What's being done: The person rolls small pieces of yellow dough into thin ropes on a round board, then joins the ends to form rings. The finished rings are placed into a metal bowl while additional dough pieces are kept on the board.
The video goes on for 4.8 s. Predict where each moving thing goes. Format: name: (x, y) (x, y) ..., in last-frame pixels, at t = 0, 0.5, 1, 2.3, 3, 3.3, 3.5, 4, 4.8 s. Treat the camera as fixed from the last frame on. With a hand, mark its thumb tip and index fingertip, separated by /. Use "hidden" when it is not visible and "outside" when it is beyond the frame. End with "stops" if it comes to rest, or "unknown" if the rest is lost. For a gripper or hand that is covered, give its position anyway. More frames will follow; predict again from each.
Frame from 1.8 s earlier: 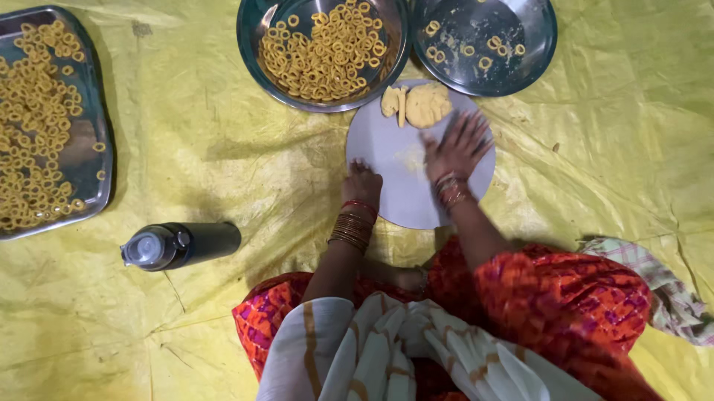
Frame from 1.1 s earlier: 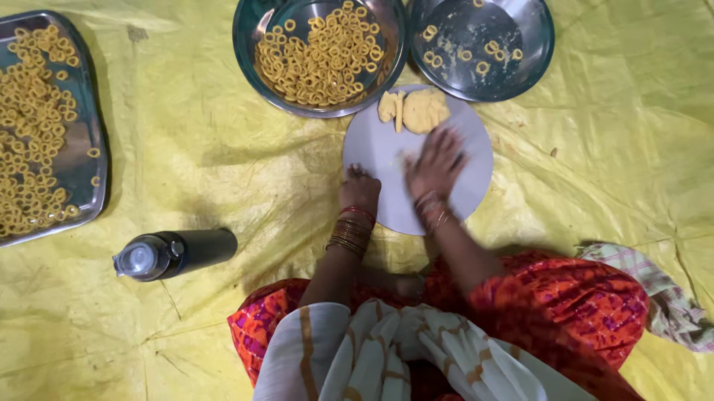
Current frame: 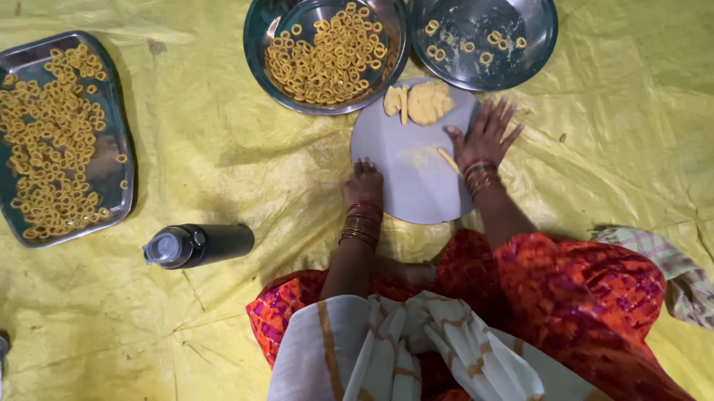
thin yellow dough rope: (450, 162) (444, 163) (440, 163) (427, 162) (433, 171) (446, 182) (437, 195) (432, 186) (425, 172)
right hand: (447, 126)/(488, 99) (446, 131)/(486, 104) (435, 131)/(475, 100) (428, 166)/(453, 138) (456, 158)/(459, 133) (400, 135)/(431, 101) (385, 161)/(410, 124) (390, 151)/(409, 116) (439, 114)/(473, 83)

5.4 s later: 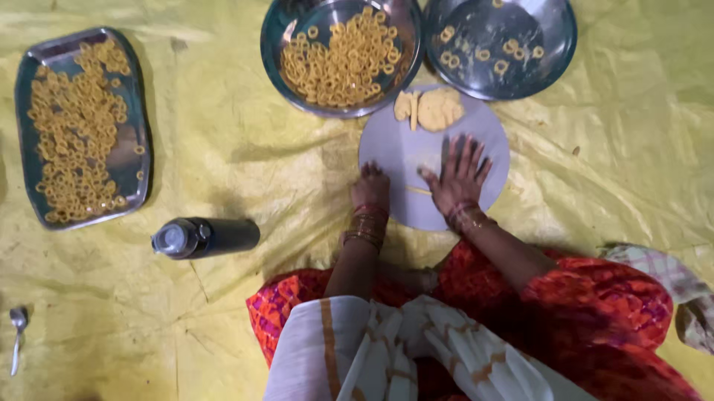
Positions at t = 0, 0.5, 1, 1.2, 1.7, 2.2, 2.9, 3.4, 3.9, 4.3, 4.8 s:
thin yellow dough rope: (433, 194) (427, 203) (430, 208) (441, 183) (435, 190) (439, 198) (435, 191) (439, 196) (434, 201) (430, 206) (437, 191)
left hand: (379, 183)/(381, 173) (378, 179)/(376, 167) (380, 182)/(379, 171) (381, 182)/(381, 169) (382, 184)/(383, 172) (384, 182)/(383, 171) (383, 178)/(384, 168) (386, 177)/(386, 166) (366, 184)/(371, 163) (378, 171)/(381, 151) (371, 167)/(371, 146)
right hand: (422, 172)/(452, 137) (419, 181)/(451, 147) (420, 192)/(445, 159) (436, 149)/(468, 115) (432, 165)/(457, 128) (431, 179)/(455, 142) (409, 186)/(436, 149) (398, 211)/(419, 167) (382, 224)/(401, 182) (374, 232)/(396, 189) (374, 217)/(397, 172)

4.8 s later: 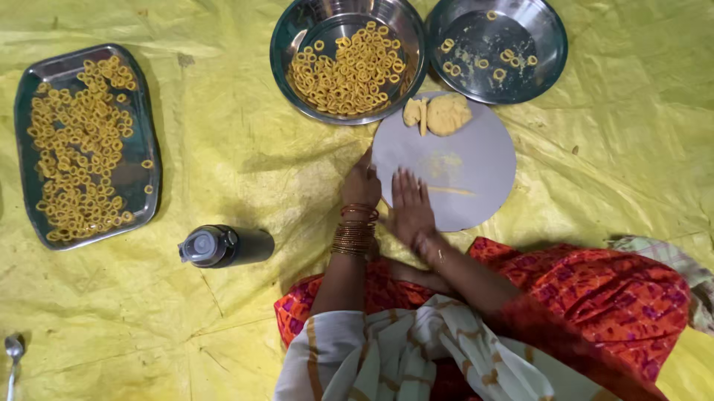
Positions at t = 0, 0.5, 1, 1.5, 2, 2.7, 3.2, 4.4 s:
thin yellow dough rope: (437, 189) (433, 187) (432, 167) (430, 167) (432, 164) (440, 167) (438, 161) (446, 160)
left hand: (372, 170)/(370, 149) (373, 169)/(367, 149) (370, 168)/(366, 147) (371, 170)/(365, 148) (371, 174)/(368, 154) (382, 188)/(373, 174) (381, 186)/(374, 170) (379, 192)/(375, 170)
right hand: (377, 219)/(398, 174) (382, 204)/(395, 166) (384, 187)/(407, 147) (383, 187)/(409, 149) (384, 182)/(411, 144) (400, 189)/(427, 154) (412, 170)/(444, 139) (435, 171)/(467, 141)

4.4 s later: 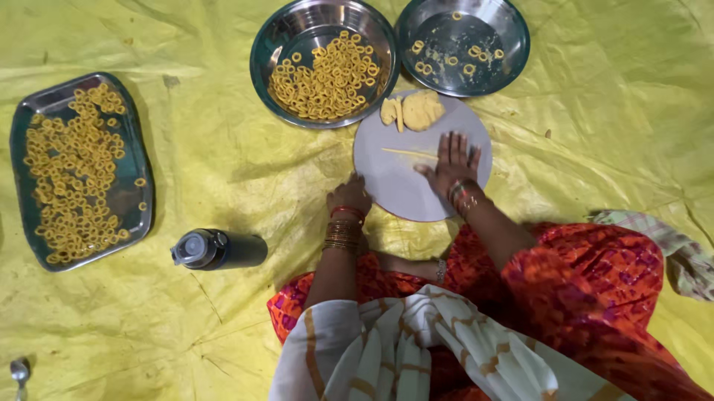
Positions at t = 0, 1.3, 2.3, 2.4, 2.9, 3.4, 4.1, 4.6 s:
thin yellow dough rope: (427, 155) (429, 171) (429, 168) (427, 175) (430, 171) (432, 151) (426, 167) (426, 172)
left hand: (367, 192)/(362, 171) (376, 201)/(359, 181) (380, 202)/(359, 178) (381, 203)/(362, 185) (383, 202)/(365, 185) (367, 188)/(362, 182) stops
right hand: (418, 165)/(446, 135) (438, 205)/(460, 171) (435, 201)/(463, 166) (435, 215)/(459, 176) (420, 195)/(447, 160) (403, 169)/(434, 139) (403, 203)/(428, 171) (391, 199)/(414, 164)

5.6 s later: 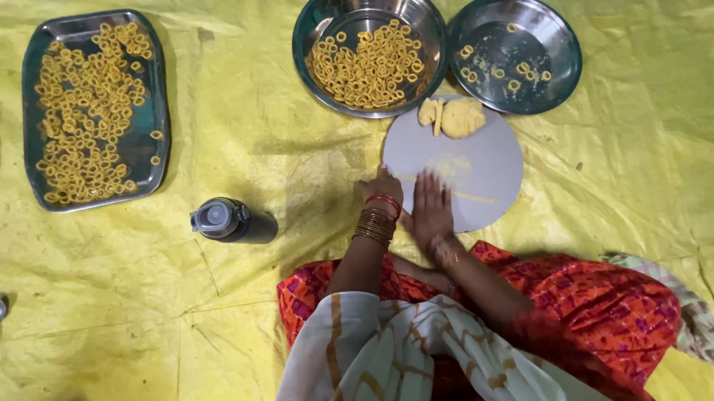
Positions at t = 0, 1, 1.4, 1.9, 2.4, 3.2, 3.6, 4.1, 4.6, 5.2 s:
thin yellow dough rope: (444, 190) (449, 186) (449, 172) (446, 177) (448, 176) (446, 198) (445, 188) (450, 172) (449, 175) (447, 185)
left hand: (394, 187)/(390, 179) (388, 146)/(374, 132) (389, 141)/(378, 139) (391, 141)/(378, 138) (391, 143)/(380, 142) (392, 140)/(383, 140) (390, 138)/(380, 137) (389, 142)/(380, 141) (392, 145)/(378, 140) (393, 146)/(369, 136)
right hand: (400, 210)/(422, 173) (393, 199)/(415, 163) (390, 178)/(408, 143) (391, 171)/(409, 141) (391, 177)/(409, 146) (388, 220)/(396, 184) (390, 197)/(399, 160) (399, 179)/(421, 145) (394, 178)/(418, 144) (388, 204)/(404, 168)

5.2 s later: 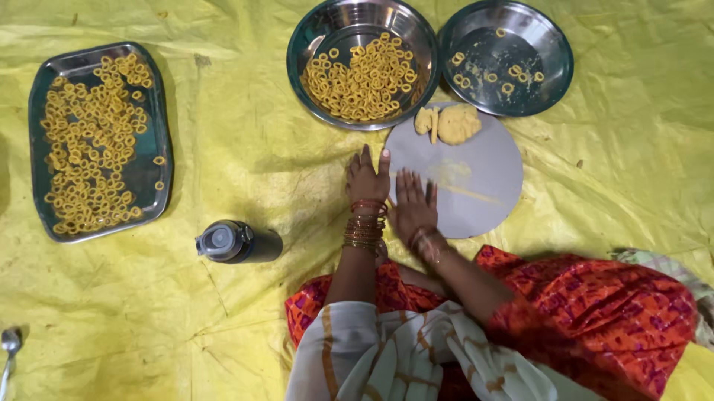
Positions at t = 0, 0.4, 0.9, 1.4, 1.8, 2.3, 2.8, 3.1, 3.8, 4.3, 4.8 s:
thin yellow dough rope: (445, 187) (445, 172) (450, 180) (448, 183) (447, 192) (446, 197) (446, 190) (451, 171) (447, 187) (449, 183) (450, 176)
left hand: (388, 153)/(364, 145) (391, 155)/(367, 146) (396, 159)/(370, 148) (392, 170)/(378, 153) (390, 173)/(378, 156) (389, 176)/(379, 158) (391, 178)/(381, 160) stops
right hand: (388, 210)/(401, 174) (392, 180)/(412, 147) (405, 182)/(434, 151) (404, 188)/(433, 156) (405, 214)/(433, 182) (404, 223)/(432, 189) (409, 213)/(439, 182) (416, 171)/(446, 145) (401, 208)/(424, 172) (399, 200)/(423, 164) (404, 189)/(432, 157)

